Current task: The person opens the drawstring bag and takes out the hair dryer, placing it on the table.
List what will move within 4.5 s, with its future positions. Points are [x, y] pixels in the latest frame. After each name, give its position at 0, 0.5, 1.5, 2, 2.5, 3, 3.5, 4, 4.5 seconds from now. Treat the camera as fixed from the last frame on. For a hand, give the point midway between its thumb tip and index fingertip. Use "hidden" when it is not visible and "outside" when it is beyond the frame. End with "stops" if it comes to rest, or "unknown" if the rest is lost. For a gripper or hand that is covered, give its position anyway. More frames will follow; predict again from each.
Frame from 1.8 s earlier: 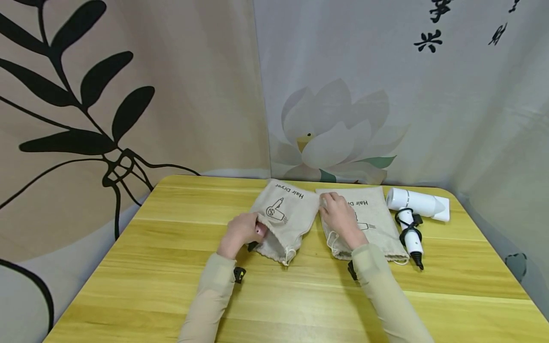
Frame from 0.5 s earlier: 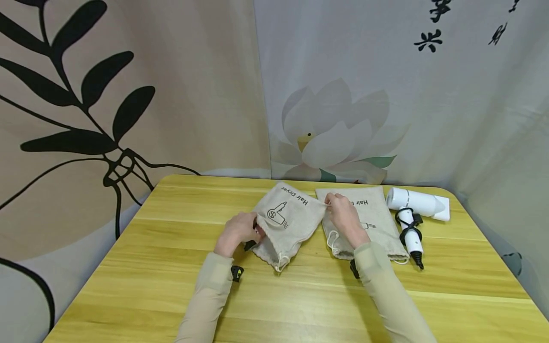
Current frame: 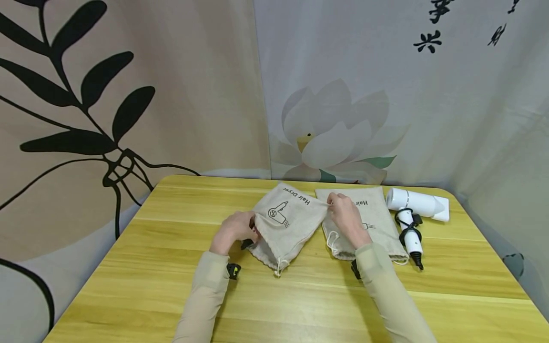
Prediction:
pink hair dryer with black cord: [253, 229] [251, 230] [248, 232] [247, 231] [247, 224] [248, 218] [247, 219] [244, 223] [241, 224]
left hand: [251, 232] [247, 233] [242, 235] [244, 235] [242, 225] [246, 217] [247, 220] [241, 226] [236, 227]
right hand: [325, 206] [326, 205] [327, 206] [310, 206] [307, 214] [310, 218] [311, 217] [309, 220] [310, 224]

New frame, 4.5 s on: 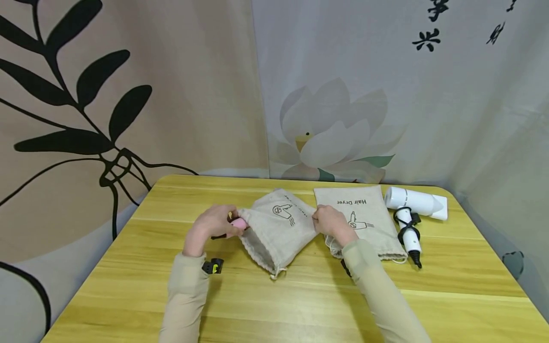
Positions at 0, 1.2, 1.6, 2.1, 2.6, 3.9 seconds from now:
pink hair dryer with black cord: [239, 224] [235, 222] [237, 219] [237, 220] [237, 223] [228, 226]
left hand: [235, 227] [231, 225] [233, 221] [234, 221] [233, 224] [222, 229]
right hand: [309, 223] [297, 210] [292, 213] stops

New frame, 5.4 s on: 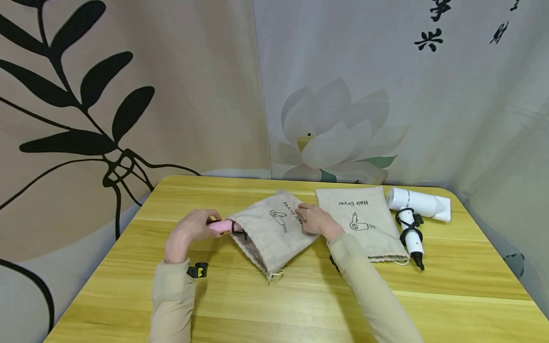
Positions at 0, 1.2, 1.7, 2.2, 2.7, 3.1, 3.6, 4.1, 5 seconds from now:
left hand: [216, 228] [224, 224] [225, 222] [224, 223] [219, 227] [217, 231] [212, 235] [211, 239] [209, 241]
right hand: [293, 215] [283, 210] stops

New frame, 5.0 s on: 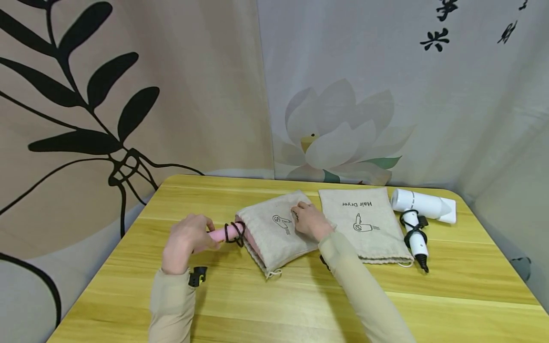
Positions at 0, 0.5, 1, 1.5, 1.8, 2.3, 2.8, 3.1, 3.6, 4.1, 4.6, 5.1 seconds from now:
beige drawstring hair dryer bag: [277, 230] [276, 224] [280, 212] [280, 211] [280, 209] stops
pink hair dryer with black cord: [230, 232] [233, 229] [240, 224] [241, 224] [242, 225] [246, 226] [250, 227] stops
left hand: [212, 241] [215, 239] [225, 234] [226, 236] [225, 236] [223, 237] stops
right hand: [287, 213] [290, 212] [296, 219] [296, 222] [296, 220] [296, 217] [296, 216] [296, 216] [297, 214] [296, 220] [290, 224] [292, 223]

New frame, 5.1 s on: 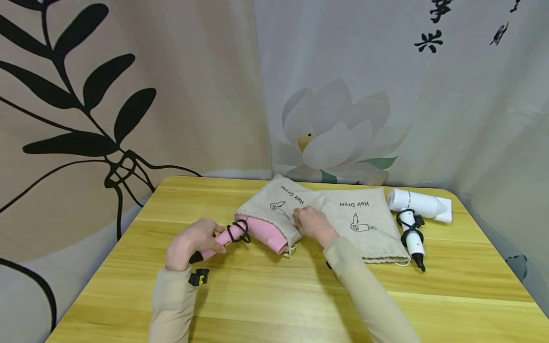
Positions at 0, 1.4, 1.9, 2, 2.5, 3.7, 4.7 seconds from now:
beige drawstring hair dryer bag: [280, 207] [284, 206] [285, 206] [285, 206] [285, 208] [285, 213] [282, 219]
pink hair dryer with black cord: [251, 229] [256, 239] [257, 240] [257, 242] [256, 247] [232, 192] [220, 189]
left hand: [221, 241] [219, 247] [219, 249] [219, 250] [215, 251] [200, 216] [203, 217]

